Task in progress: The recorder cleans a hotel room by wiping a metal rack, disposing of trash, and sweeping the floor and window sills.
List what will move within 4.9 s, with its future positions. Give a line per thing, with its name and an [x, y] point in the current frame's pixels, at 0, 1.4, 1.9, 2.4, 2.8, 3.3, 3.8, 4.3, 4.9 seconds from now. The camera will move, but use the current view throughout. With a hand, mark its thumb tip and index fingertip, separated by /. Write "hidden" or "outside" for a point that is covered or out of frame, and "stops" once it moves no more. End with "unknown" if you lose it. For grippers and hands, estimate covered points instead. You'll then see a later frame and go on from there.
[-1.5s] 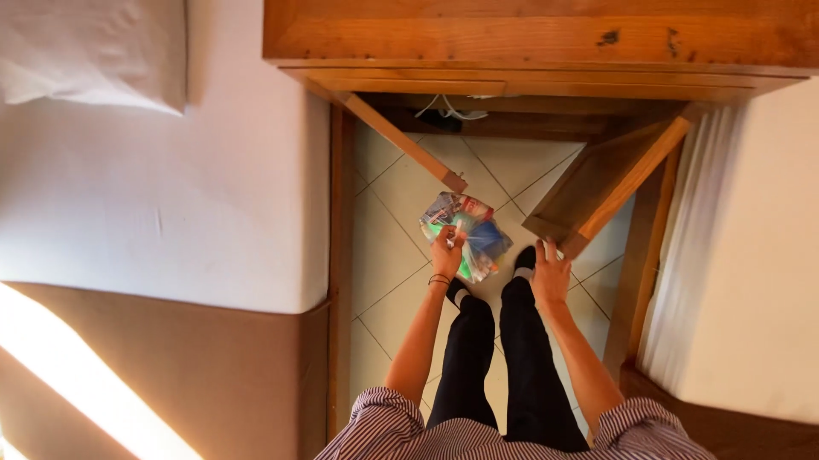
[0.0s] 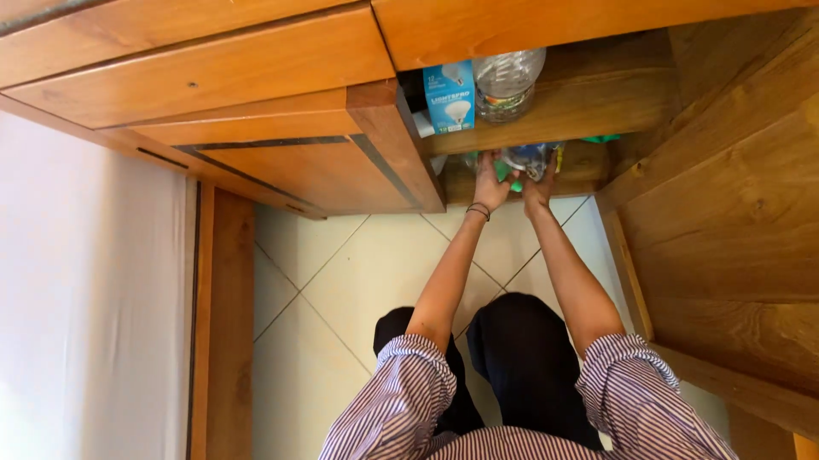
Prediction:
clear plastic bag of supplies: [522, 164] [490, 138] hidden hidden hidden hidden hidden hidden hidden
wooden cabinet door: [314, 160] [302, 161] [308, 169] [297, 167] [321, 146] stops
wooden cabinet door: [723, 243] [612, 229] [525, 132] [533, 119] stops
left hand: [516, 171]/[497, 145] [349, 130]/[356, 143] [353, 139]/[376, 173] [313, 131]/[341, 145] [534, 260]/[519, 241] outside outside outside outside
right hand: [517, 173]/[556, 147] [588, 264]/[661, 247] [429, 158]/[461, 132] [408, 164]/[434, 134] [565, 253]/[579, 228] outside outside outside outside

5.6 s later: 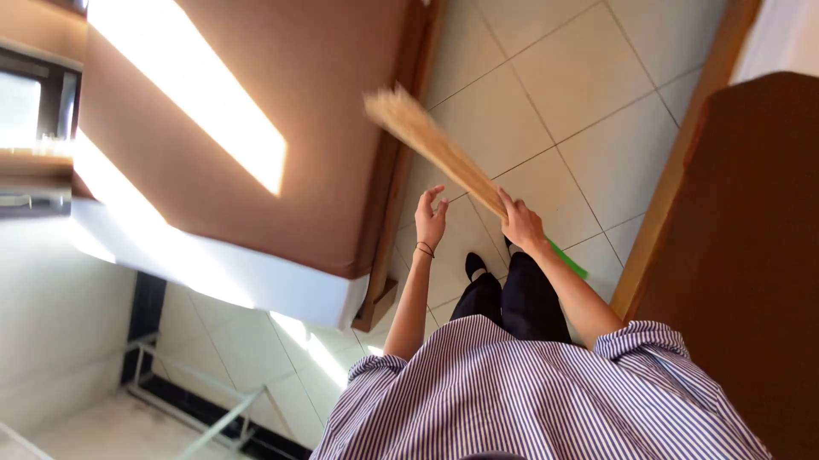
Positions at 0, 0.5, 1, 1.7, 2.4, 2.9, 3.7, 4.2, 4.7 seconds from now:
stick broom with green grip: [467, 176] [427, 209] [699, 202] [775, 226] stops
brown blanket: [742, 256] [742, 256] [742, 256] [742, 256] [773, 264] [790, 271] outside [813, 240] [805, 253]
left hand: [446, 198]/[442, 188] [435, 225]/[429, 218] [541, 195]/[544, 185] [652, 161]/[663, 147] [657, 158]/[659, 145] [641, 166]/[648, 154] [685, 195]/[681, 183] [682, 213]/[668, 199] [674, 228]/[670, 215]
right hand: [508, 218]/[500, 186] [473, 236]/[451, 213] [663, 257]/[709, 241] [666, 163]/[693, 146] [676, 151]/[711, 147] [661, 158]/[689, 157] [678, 117]/[710, 110] [680, 103]/[714, 106] [648, 176]/[684, 171]

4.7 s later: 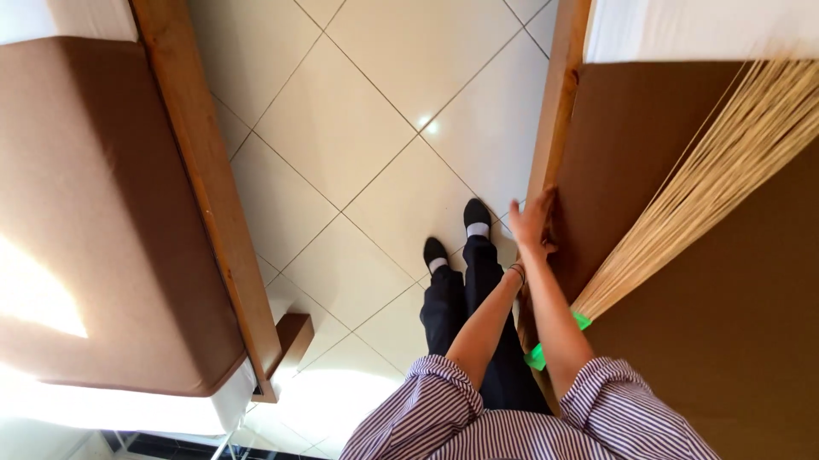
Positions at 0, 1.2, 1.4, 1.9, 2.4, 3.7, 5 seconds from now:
stick broom with green grip: [672, 217] [672, 217] [672, 217] [595, 204] [328, 275] outside outside
brown blanket: [704, 256] [654, 320] [697, 342] stops
left hand: [559, 242]/[556, 220] [487, 301]/[488, 287] [489, 303]/[491, 290] [458, 346]/[456, 333] [381, 426]/[375, 408] outside outside
right hand: [512, 198]/[554, 184] [510, 266]/[547, 259] [551, 300]/[559, 299] [555, 354]/[583, 333] [413, 437]/[387, 436] outside outside

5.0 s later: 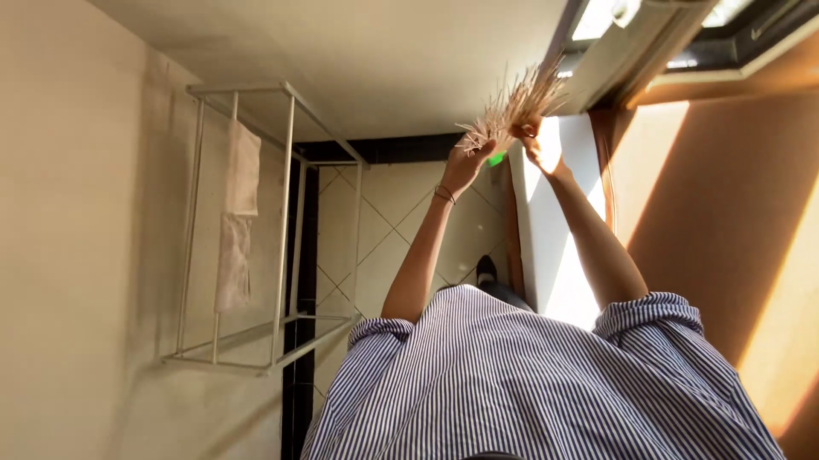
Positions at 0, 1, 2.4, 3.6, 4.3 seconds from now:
stick broom with green grip: [514, 118] [559, 41] [539, 59] hidden hidden
string mop with green handle: [305, 439] [305, 439] [305, 439] outside outside
left hand: [494, 140]/[487, 121] [547, 58]/[540, 51] [379, 229]/[364, 228] outside outside
right hand: [511, 125]/[519, 123] [549, 83]/[558, 71] [385, 230]/[376, 222] outside outside

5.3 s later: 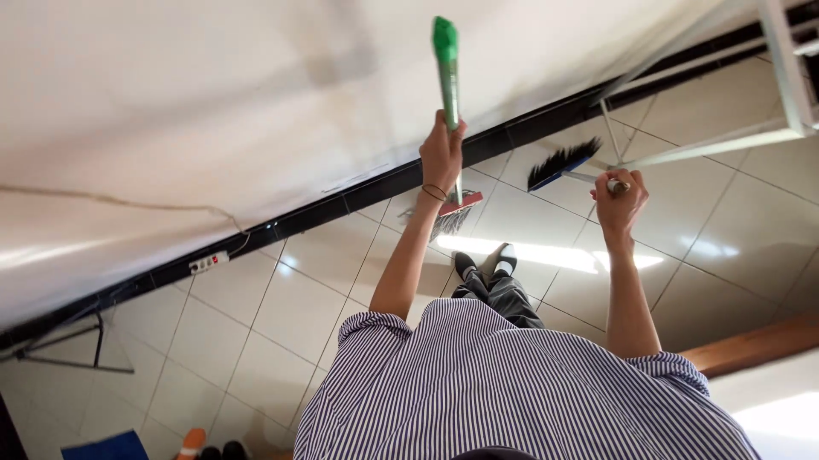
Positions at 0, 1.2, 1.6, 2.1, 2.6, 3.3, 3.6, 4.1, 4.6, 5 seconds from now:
string mop with green handle: [454, 153] [481, 129] stops
black-bristled broom with gray handle: [589, 178] [609, 238] [599, 339] outside outside [658, 349] [683, 311] [815, 275] outside outside
left hand: [464, 123]/[462, 123] [619, 255]/[633, 238] [627, 387]/[636, 376] outside outside [705, 432]/[696, 422] [739, 385]/[735, 376] outside outside outside
right hand: [603, 173]/[601, 179] [638, 254]/[647, 255] [632, 378]/[619, 365] outside outside [635, 357]/[628, 356] [662, 331]/[658, 336] [807, 315]/[809, 319] outside outside

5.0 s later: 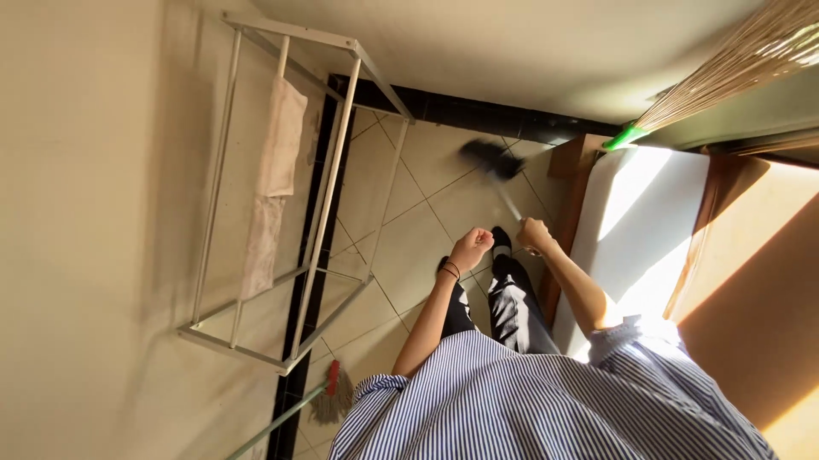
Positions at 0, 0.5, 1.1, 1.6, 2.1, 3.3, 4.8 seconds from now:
black-bristled broom with gray handle: [509, 202] [497, 159] [467, 160] [486, 142] [503, 155] [510, 208] [476, 153]
left hand: [493, 239]/[490, 236] [485, 207]/[482, 207] [462, 211]/[460, 212] [456, 217]/[453, 215] [460, 224]/[456, 222] [458, 262]/[455, 258] [448, 243]/[446, 241]
right hand: [525, 235]/[522, 227] [514, 187]/[509, 182] [497, 179]/[493, 180] [512, 180]/[511, 175] [536, 188]/[530, 178] [552, 251]/[546, 236] [498, 187]/[494, 184]

